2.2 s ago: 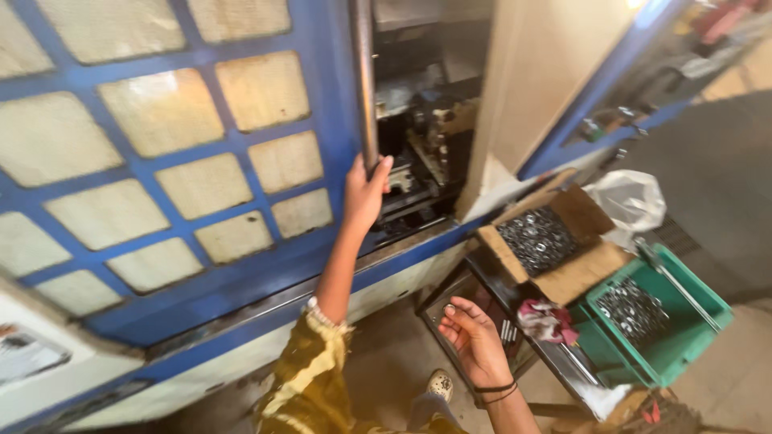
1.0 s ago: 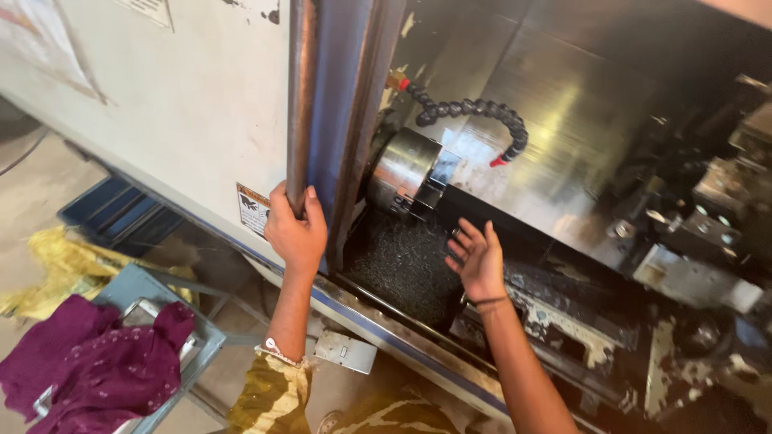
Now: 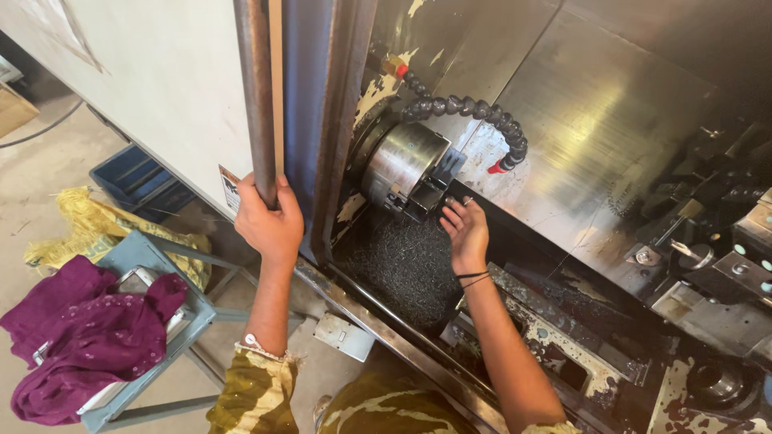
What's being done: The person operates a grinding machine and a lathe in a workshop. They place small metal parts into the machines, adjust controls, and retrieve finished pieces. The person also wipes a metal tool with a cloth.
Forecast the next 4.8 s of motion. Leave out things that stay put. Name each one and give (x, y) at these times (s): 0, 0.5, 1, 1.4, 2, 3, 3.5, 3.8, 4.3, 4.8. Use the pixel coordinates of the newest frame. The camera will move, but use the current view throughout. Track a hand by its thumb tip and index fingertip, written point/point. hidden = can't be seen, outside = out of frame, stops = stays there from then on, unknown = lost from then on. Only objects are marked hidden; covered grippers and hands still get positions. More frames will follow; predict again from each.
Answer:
blue sliding machine door with grid window: (293, 115) (294, 120) (292, 116) (292, 112) (292, 103) (306, 147) (509, 269) (601, 344) outside outside
small metal ring: hidden (445, 188) (452, 194) (456, 196) (454, 194) (511, 373) outside outside outside outside
left hand: (282, 176)/(265, 176) (281, 177)/(265, 177) (282, 177)/(265, 174) (283, 179)/(267, 176) (284, 177)/(265, 174) (338, 237)/(325, 252) (547, 413)/(524, 416) outside outside outside
right hand: (472, 209)/(466, 199) (441, 221)/(461, 195) (436, 226)/(455, 195) (439, 225)/(459, 194) (439, 225)/(455, 193) (503, 380)/(514, 367) outside outside outside outside

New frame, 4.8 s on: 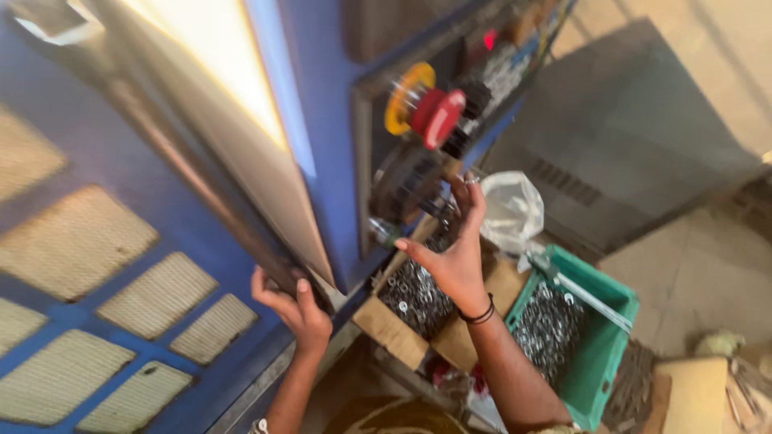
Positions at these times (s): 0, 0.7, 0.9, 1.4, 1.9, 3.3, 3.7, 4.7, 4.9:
blue sliding machine door with grid window: (121, 289) outside stops
pink and white cloth: (464, 386) (492, 376) (491, 379) (472, 375) outside outside outside outside outside
cylindrical steel gauge rod: hidden (522, 405) (522, 410) (505, 421) outside outside outside hidden hidden
small metal ring: (472, 178) (526, 422) hidden hidden hidden hidden hidden outside outside
left hand: (301, 280)/(264, 265) (496, 375)/(502, 352) (510, 399)/(517, 379) (455, 417)/(476, 387) outside/(486, 431) outside outside unknown
right hand: (403, 244)/(472, 184) (516, 427)/(524, 420) (511, 426)/(514, 412) outside/(517, 428) outside outside outside unknown

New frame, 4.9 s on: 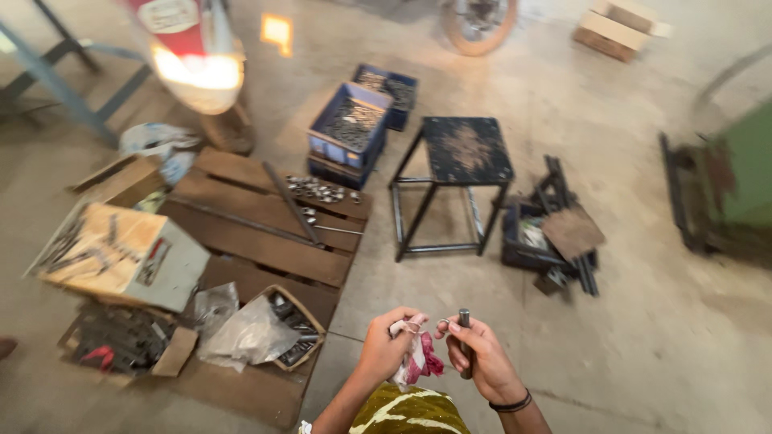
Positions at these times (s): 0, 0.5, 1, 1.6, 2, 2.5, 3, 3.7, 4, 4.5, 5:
pink and white cloth: (417, 356) (372, 379) outside outside outside outside outside outside outside outside outside
cylindrical steel gauge rod: (466, 344) (388, 331) (415, 431) outside outside outside outside outside outside outside outside
small metal ring: (442, 325) (365, 335) outside outside outside outside outside outside outside outside outside
left hand: (419, 322)/(424, 319) (361, 347)/(357, 327) outside outside outside outside outside outside outside outside outside
right hand: (453, 324)/(441, 331) (368, 325)/(362, 336) outside outside outside outside outside outside outside outside outside

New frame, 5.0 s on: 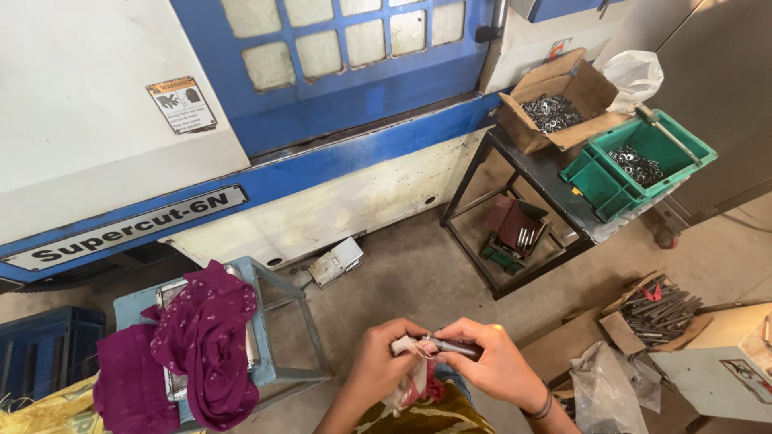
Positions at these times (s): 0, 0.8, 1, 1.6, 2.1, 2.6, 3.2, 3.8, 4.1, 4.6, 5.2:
pink and white cloth: (417, 375) (405, 378) (410, 371) (477, 259) (480, 219) (423, 180) (320, 166) (332, 152) (339, 150) (333, 148) (327, 139)
cylindrical steel gauge rod: (451, 346) (444, 337) (457, 336) (514, 228) (525, 193) (443, 185) (340, 149) (369, 131) (373, 130) (366, 130) (361, 130)
small metal ring: (429, 340) (428, 333) (439, 333) hidden hidden hidden hidden (356, 128) (352, 125) (350, 125) (342, 118)
left hand: (429, 347)/(427, 336) (416, 340)/(427, 324) (427, 331)/(442, 327) (475, 226)/(486, 231) (469, 187)/(472, 202) (432, 158)/(437, 164) (328, 141)/(341, 146) (347, 121)/(355, 126) (343, 128)/(353, 121) (344, 127)/(350, 123) (339, 125)/(342, 115)
right hand: (442, 356)/(440, 338) (439, 351)/(440, 332) (445, 343)/(455, 329) (523, 229)/(520, 228) (525, 191)/(529, 193) (446, 183)/(447, 180) (340, 147)/(343, 148) (363, 134)/(367, 134) (368, 134)/(372, 130) (363, 134)/(366, 129) (358, 135)/(361, 131)

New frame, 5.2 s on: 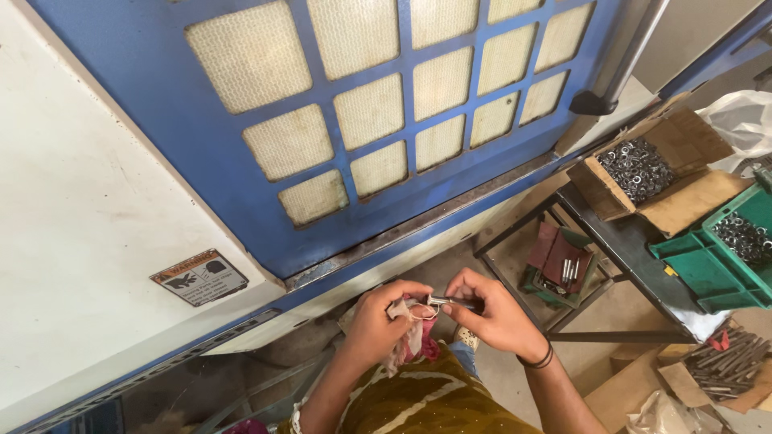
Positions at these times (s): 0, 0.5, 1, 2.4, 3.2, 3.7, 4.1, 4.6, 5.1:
pink and white cloth: (413, 338) (411, 339) (394, 336) (412, 345) (435, 338) (503, 269) (541, 197) (552, 191) (575, 170)
cylindrical steel gauge rod: (452, 301) (453, 305) (449, 297) (428, 309) (482, 276) (515, 256) (529, 189) hidden hidden
left hand: (428, 312)/(428, 291) (427, 316)/(427, 294) (383, 286)/(402, 268) (425, 324)/(423, 307) (451, 320)/(450, 301) (525, 258)/(528, 243) (546, 180)/(550, 165) (558, 165)/(548, 156) (576, 153)/(581, 137)
right hand: (448, 310)/(452, 302) (447, 312)/(452, 304) (455, 294)/(448, 305) (435, 301)/(436, 333) (454, 305)/(457, 331) (527, 251)/(522, 275) (539, 180)/(538, 206) (540, 170)/(539, 190) (555, 160)/(556, 183)

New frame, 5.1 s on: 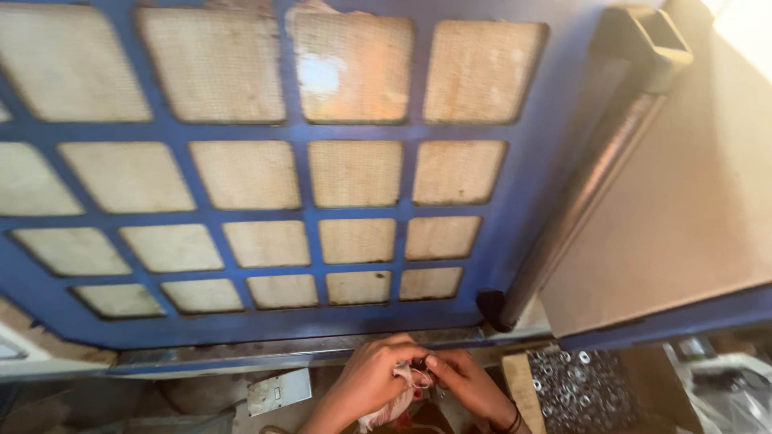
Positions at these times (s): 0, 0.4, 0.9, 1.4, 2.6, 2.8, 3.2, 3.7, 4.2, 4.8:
pink and white cloth: (398, 395) (425, 395) (469, 405) outside outside outside outside outside outside (463, 428)
cylindrical steel gauge rod: hidden hidden (499, 392) outside outside outside outside outside (523, 423) (490, 373)
left hand: (411, 375)/(427, 356) (444, 377)/(454, 362) (492, 402)/(509, 388) outside outside outside outside outside/(558, 411) (530, 428)/outside (504, 392)/(497, 394)
right hand: (428, 356)/(429, 380) (456, 359)/(441, 380) (506, 403)/(498, 394) outside outside outside outside outside outside/(538, 414) (581, 411)/(577, 413)

